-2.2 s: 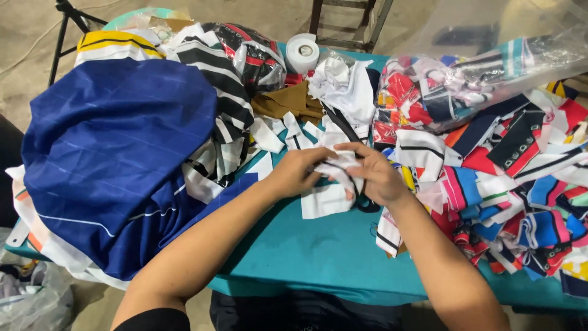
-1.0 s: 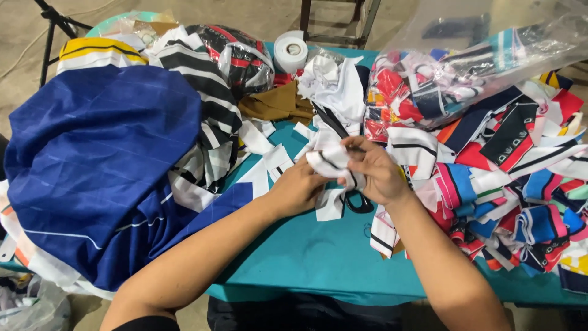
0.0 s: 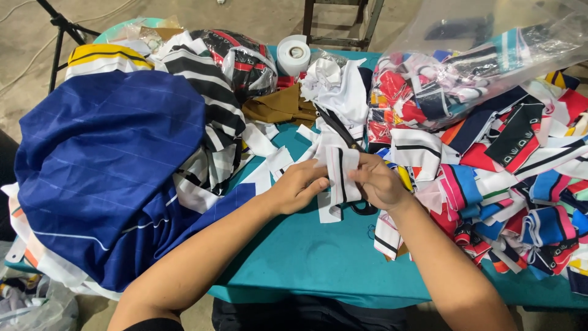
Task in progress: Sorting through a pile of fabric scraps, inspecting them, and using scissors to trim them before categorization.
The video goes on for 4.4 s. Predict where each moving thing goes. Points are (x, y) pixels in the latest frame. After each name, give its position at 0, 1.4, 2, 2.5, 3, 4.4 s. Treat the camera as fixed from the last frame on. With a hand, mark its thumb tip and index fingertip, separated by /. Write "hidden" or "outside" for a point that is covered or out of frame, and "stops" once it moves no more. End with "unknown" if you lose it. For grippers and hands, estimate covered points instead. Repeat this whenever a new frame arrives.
white fabric strip with black stripe: (341, 177) (323, 162) (316, 172) (321, 177) (335, 183) (331, 178)
left hand: (331, 176)/(329, 184) (330, 172)/(321, 165) unknown
right hand: (342, 171)/(334, 166) (331, 170)/(335, 160) (332, 181)/(328, 176) (330, 185)/(320, 177) (335, 176)/(332, 174) (326, 185)/(315, 146)

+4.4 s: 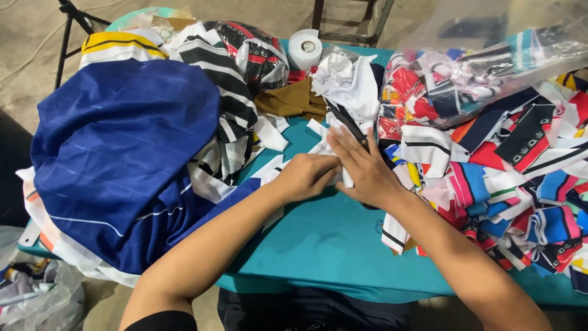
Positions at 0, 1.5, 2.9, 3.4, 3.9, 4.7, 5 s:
left hand: (335, 169)/(340, 171) (342, 163)/(353, 159) (341, 160)/(339, 157) (340, 166)/(338, 162) (338, 161)/(337, 159) (334, 160)/(334, 157) (337, 160)/(338, 159)
right hand: (336, 178)/(327, 139) (358, 148)/(355, 146) (354, 154)/(354, 160) (352, 156)/(349, 157) (350, 160)/(347, 160) (348, 165)/(344, 165) (357, 160)/(350, 156)

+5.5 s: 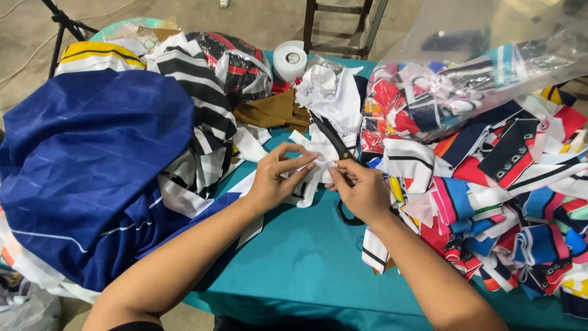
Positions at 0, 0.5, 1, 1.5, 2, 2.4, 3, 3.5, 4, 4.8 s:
white fabric strip with black stripe: (314, 177) (316, 184) (317, 186) (316, 186) (316, 188) (321, 181) (347, 167) (358, 185) (361, 181) (317, 199)
left hand: (310, 163)/(316, 155) (323, 178)/(322, 167) (322, 183)/(316, 160) (321, 188)/(318, 167) (315, 182)/(316, 172) (315, 180)/(318, 161) (301, 183)/(304, 182) (294, 195)/(292, 192) (289, 198)/(299, 198) (294, 210)/(300, 207)
right hand: (332, 169)/(329, 167) (327, 178)/(323, 177) (331, 181)/(322, 180) (324, 180)/(319, 182) (322, 186)/(323, 182) (340, 166)/(334, 169) (424, 133)/(420, 133) (435, 164)/(436, 163) (436, 164)/(435, 163) (328, 167)/(325, 170)

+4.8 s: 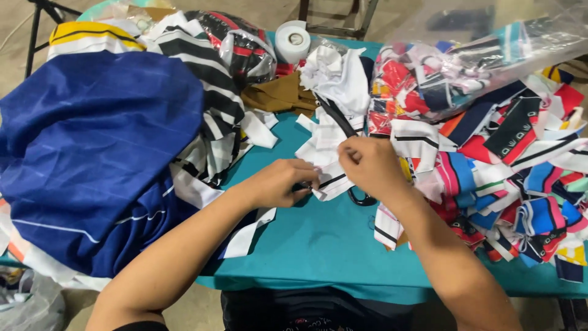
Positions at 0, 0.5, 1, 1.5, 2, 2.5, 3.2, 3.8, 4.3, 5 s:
white fabric strip with black stripe: (333, 179) (348, 160) (336, 169) (328, 172) (351, 160) (330, 158) (330, 158) (329, 158) (324, 153) (326, 161)
left hand: (309, 191)/(315, 188) (323, 219)/(334, 221) (326, 189)/(337, 184) (327, 179)/(323, 152) (325, 176)/(327, 171) (307, 155)/(314, 152) (317, 180)/(319, 152) (307, 164)/(309, 161) (303, 159)/(304, 154) (305, 164)/(304, 162)
right hand: (343, 148)/(341, 151) (372, 96)/(367, 96) (341, 149)/(337, 147) (331, 185)/(325, 178) (370, 136)/(365, 130) (354, 149)/(350, 143) (360, 144)/(351, 147) (338, 175)/(335, 142) (346, 157)/(337, 152) (339, 170)/(340, 157)

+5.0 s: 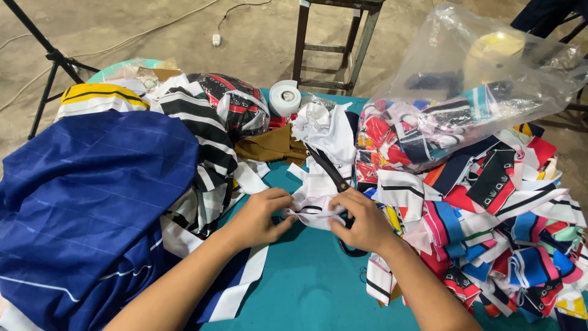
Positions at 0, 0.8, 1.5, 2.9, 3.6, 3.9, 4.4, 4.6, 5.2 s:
left hand: (295, 215)/(293, 213) (293, 215)/(294, 213) (285, 213)/(295, 209) (298, 218)/(306, 205) (303, 216)/(315, 205) (300, 210)/(311, 199) (312, 213)/(313, 211) (316, 220)/(317, 210) (312, 198)/(306, 217)
right hand: (328, 220)/(330, 208) (329, 229)/(325, 213) (333, 217)/(327, 211) (344, 207)/(334, 209) (348, 199)/(342, 208) (347, 199)/(342, 208) (346, 200)/(336, 202) (348, 198)/(340, 194) (316, 224)/(314, 224)

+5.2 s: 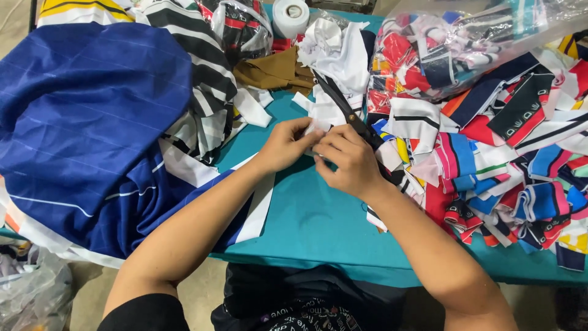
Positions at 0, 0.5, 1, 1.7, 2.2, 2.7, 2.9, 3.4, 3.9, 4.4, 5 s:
white fabric strip with black stripe: (318, 138) (321, 147) (323, 137) (325, 136) (327, 137) (326, 143) (329, 143) (321, 143) (328, 141) stops
left hand: (316, 125)/(309, 145) (316, 146)/(320, 147) (314, 140)/(319, 124) (316, 143)/(318, 138) (314, 138)/(317, 134) (319, 145)/(322, 140) (319, 145)/(321, 141) (317, 145)/(322, 138) (316, 139)/(320, 136) (324, 145)/(325, 138) (318, 140)/(325, 137)
right hand: (320, 151)/(317, 151) (330, 144)/(325, 127) (335, 140)/(333, 127) (336, 137)/(330, 128) (335, 137)/(331, 132) (334, 144)/(329, 137) (337, 146)/(329, 134) (336, 147)/(329, 139) (338, 143)/(334, 146) (335, 143)/(330, 140) (341, 145)/(327, 140)

